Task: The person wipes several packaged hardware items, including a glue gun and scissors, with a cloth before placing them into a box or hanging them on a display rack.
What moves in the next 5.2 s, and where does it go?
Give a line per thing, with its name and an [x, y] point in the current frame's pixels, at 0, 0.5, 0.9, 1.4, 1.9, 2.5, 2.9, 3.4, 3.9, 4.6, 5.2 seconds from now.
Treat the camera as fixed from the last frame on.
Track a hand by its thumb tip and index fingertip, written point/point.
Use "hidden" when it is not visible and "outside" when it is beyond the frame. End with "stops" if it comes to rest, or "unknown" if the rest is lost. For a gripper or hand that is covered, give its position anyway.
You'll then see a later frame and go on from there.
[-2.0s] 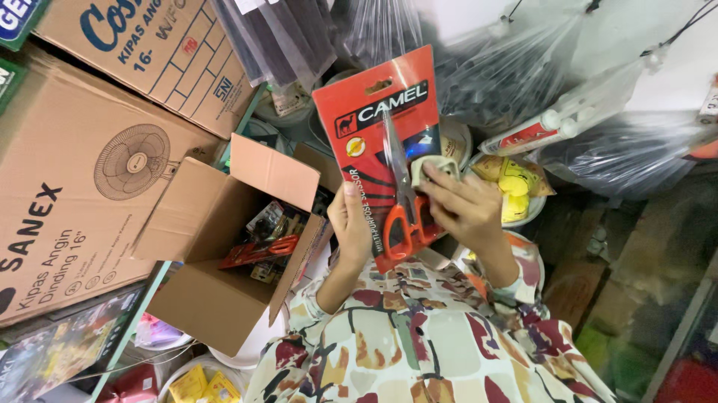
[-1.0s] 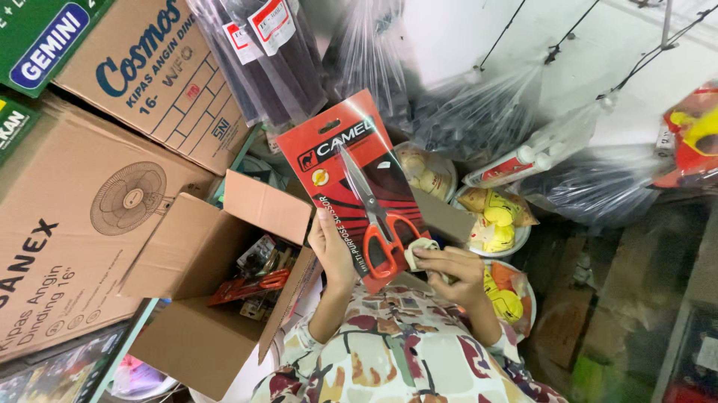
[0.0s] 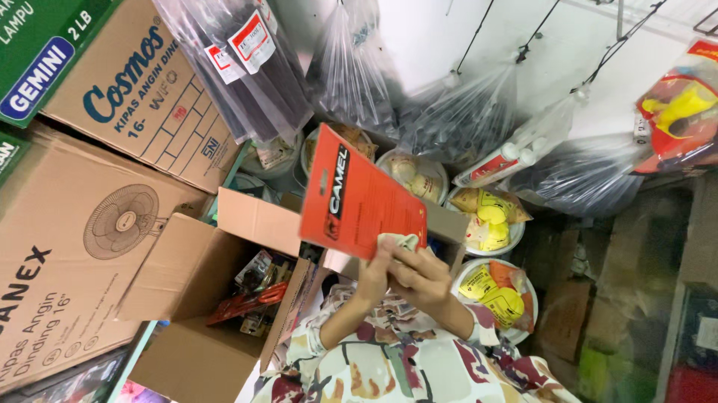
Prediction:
Camel scissors in red blister pack: [361, 199] [350, 205] [373, 216] [370, 204] [347, 171] [377, 143] [376, 124] [324, 17] outside outside [245, 9]
pale green wiping cloth: [398, 243] [455, 253] [378, 205] [403, 244] [437, 276] [418, 219] [406, 182] [362, 113] [367, 97] [388, 31] [398, 21]
left hand: [384, 238]/[394, 229] [339, 221]/[343, 204] [350, 232]/[364, 216] [345, 214]/[351, 200] [326, 188]/[329, 176] [402, 180]/[374, 143] [342, 140]/[331, 120] [295, 51]/[301, 50] [306, 26]/[312, 27] outside [341, 9]/outside
right hand: [386, 269]/[390, 258] [450, 259]/[446, 242] [390, 240]/[375, 213] [422, 268]/[407, 251] [427, 275]/[418, 252] [397, 220]/[400, 196] [399, 171]/[397, 163] [351, 91]/[348, 82] [359, 73]/[356, 64] outside [396, 12]/outside

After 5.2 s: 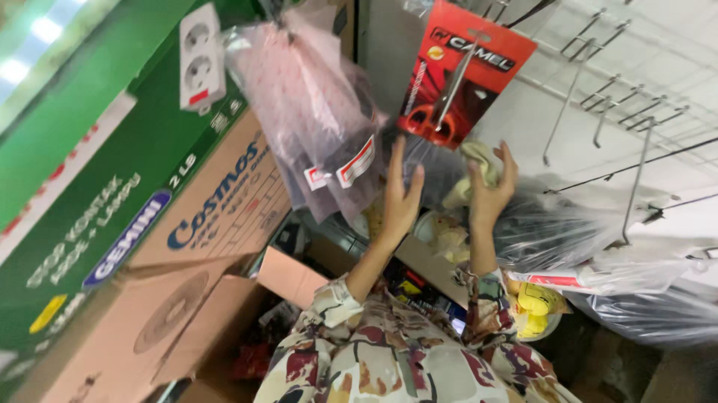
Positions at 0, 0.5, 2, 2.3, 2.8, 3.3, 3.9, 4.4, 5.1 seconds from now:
Camel scissors in red blister pack: [251, 360] [251, 360] outside outside [291, 310] [389, 323] [447, 376] [457, 374] [385, 249]
pale green wiping cloth: [471, 174] [327, 310] hidden hidden hidden outside outside outside outside
left hand: [420, 171]/[402, 143] [299, 366]/[299, 352] outside outside [242, 399]/[264, 395] [364, 390]/[372, 384] outside outside [375, 307]/[388, 298]
right hand: [471, 165]/[504, 145] [332, 308]/[328, 294] outside outside outside [517, 388]/[493, 366] outside outside outside

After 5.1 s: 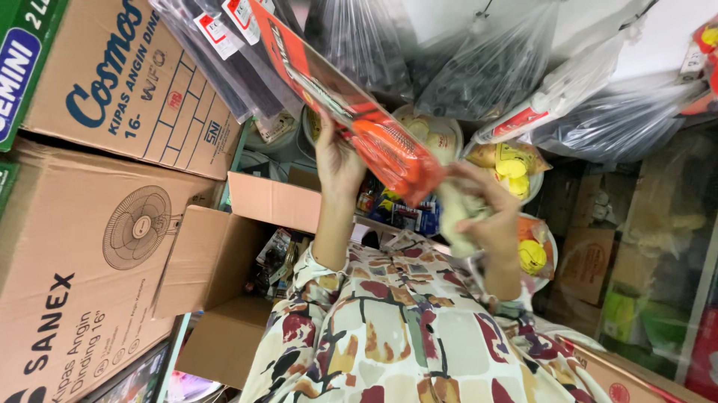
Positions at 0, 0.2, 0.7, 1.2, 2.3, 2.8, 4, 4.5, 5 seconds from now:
Camel scissors in red blister pack: [342, 106] [357, 113] [364, 157] [373, 129] [375, 144] [400, 168] [398, 179] [367, 159] [341, 146]
pale green wiping cloth: [460, 213] [440, 220] [483, 158] [511, 177] [441, 250] [560, 177] [401, 128] [379, 208] [420, 243]
left hand: [322, 116]/[330, 103] [329, 122]/[344, 100] [349, 171]/[372, 149] [375, 171]/[382, 152] [362, 167]/[352, 147] [385, 170]/[390, 162] [370, 180]/[386, 169] [321, 159]/[350, 172] [285, 152]/[311, 134]
right hand: [454, 225]/[463, 171] [440, 193]/[446, 175] [436, 205]/[433, 207] [452, 218]/[442, 215] [471, 202]/[466, 188] [566, 186]/[571, 164] [402, 174]/[391, 134] [390, 243]/[366, 217] [431, 256]/[412, 248]

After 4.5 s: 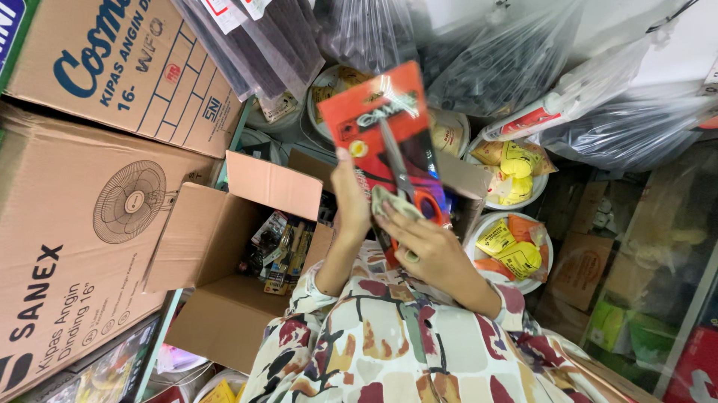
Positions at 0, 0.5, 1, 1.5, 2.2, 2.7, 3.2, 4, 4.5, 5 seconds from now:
Camel scissors in red blister pack: [387, 157] [363, 141] [360, 140] [355, 137] [359, 136] [355, 137] [404, 168] [380, 145] [385, 123] [435, 170]
pale green wiping cloth: [395, 208] [431, 246] [403, 209] [467, 214] [405, 216] [444, 215] [446, 148] [460, 230] [406, 212] [436, 120]
left hand: [341, 152]/[368, 168] [305, 141]/[332, 124] [308, 143]/[333, 122] [288, 135]/[317, 113] [296, 132]/[321, 115] [295, 135]/[323, 118] [356, 152]/[379, 155] [331, 131]/[345, 138] [376, 165]/[383, 149] [409, 181]/[413, 155]
right hand: [402, 245]/[381, 216] [441, 261]/[422, 251] [406, 240]/[392, 211] [482, 219]/[464, 200] [415, 249]/[408, 229] [444, 227]/[440, 224] [455, 183]/[448, 157] [442, 204]/[443, 182] [405, 227]/[401, 208] [429, 151]/[432, 114]

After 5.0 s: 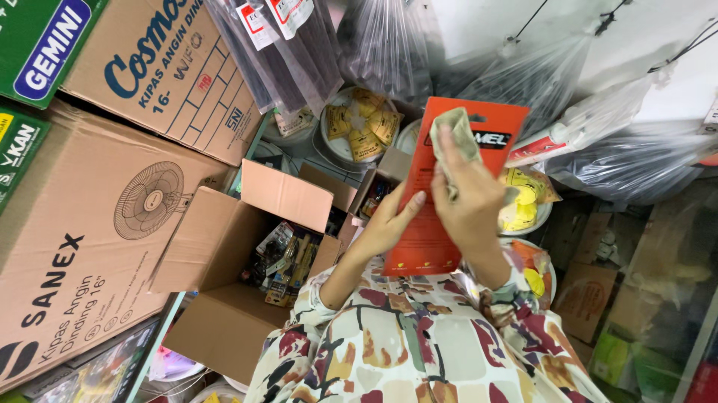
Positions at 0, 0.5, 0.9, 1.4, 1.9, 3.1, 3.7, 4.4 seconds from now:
Camel scissors in red blister pack: [447, 188] [414, 149] [409, 155] [357, 131] [442, 184] [418, 209] [419, 200] [338, 133]
pale green wiping cloth: [452, 140] [408, 241] [489, 192] [420, 275] [434, 197] [547, 159] [567, 165] [431, 266]
left hand: [421, 197]/[425, 172] [376, 169]/[387, 152] [381, 164]/[389, 150] [335, 153]/[333, 134] [409, 200]/[414, 173] [406, 215]/[406, 190] [392, 210]/[397, 192] [326, 169]/[324, 147]
right hand: [443, 168]/[449, 134] [404, 267]/[386, 241] [491, 214]/[489, 189] [437, 268]/[415, 248] [439, 210]/[425, 202] [563, 161]/[564, 138] [584, 178]/[604, 156] [437, 257]/[427, 247]

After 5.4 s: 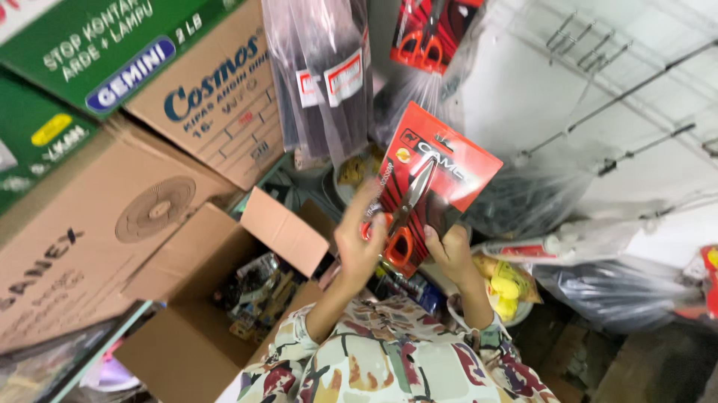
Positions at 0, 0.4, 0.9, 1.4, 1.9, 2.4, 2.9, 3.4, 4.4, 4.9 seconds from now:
Camel scissors in red blister pack: [424, 188] [422, 115] [438, 91] [461, 41] [457, 46] [446, 47] [446, 47] hidden hidden hidden
pale green wiping cloth: hidden hidden [437, 161] [450, 146] [462, 132] [474, 118] [399, 223] [213, 388] outside outside
left hand: [382, 216]/[376, 186] [375, 121]/[382, 120] [390, 87]/[395, 87] [416, 36]/[420, 41] [415, 45]/[419, 42] [419, 59]/[407, 33] [350, 218]/[356, 202] outside/[191, 402] outside outside
right hand: [428, 229]/[425, 223] [431, 150]/[430, 150] [440, 120]/[441, 126] [465, 68]/[466, 72] [460, 70]/[469, 69] [486, 92]/[490, 92] [414, 201]/[410, 203] [213, 373]/[222, 368] outside outside

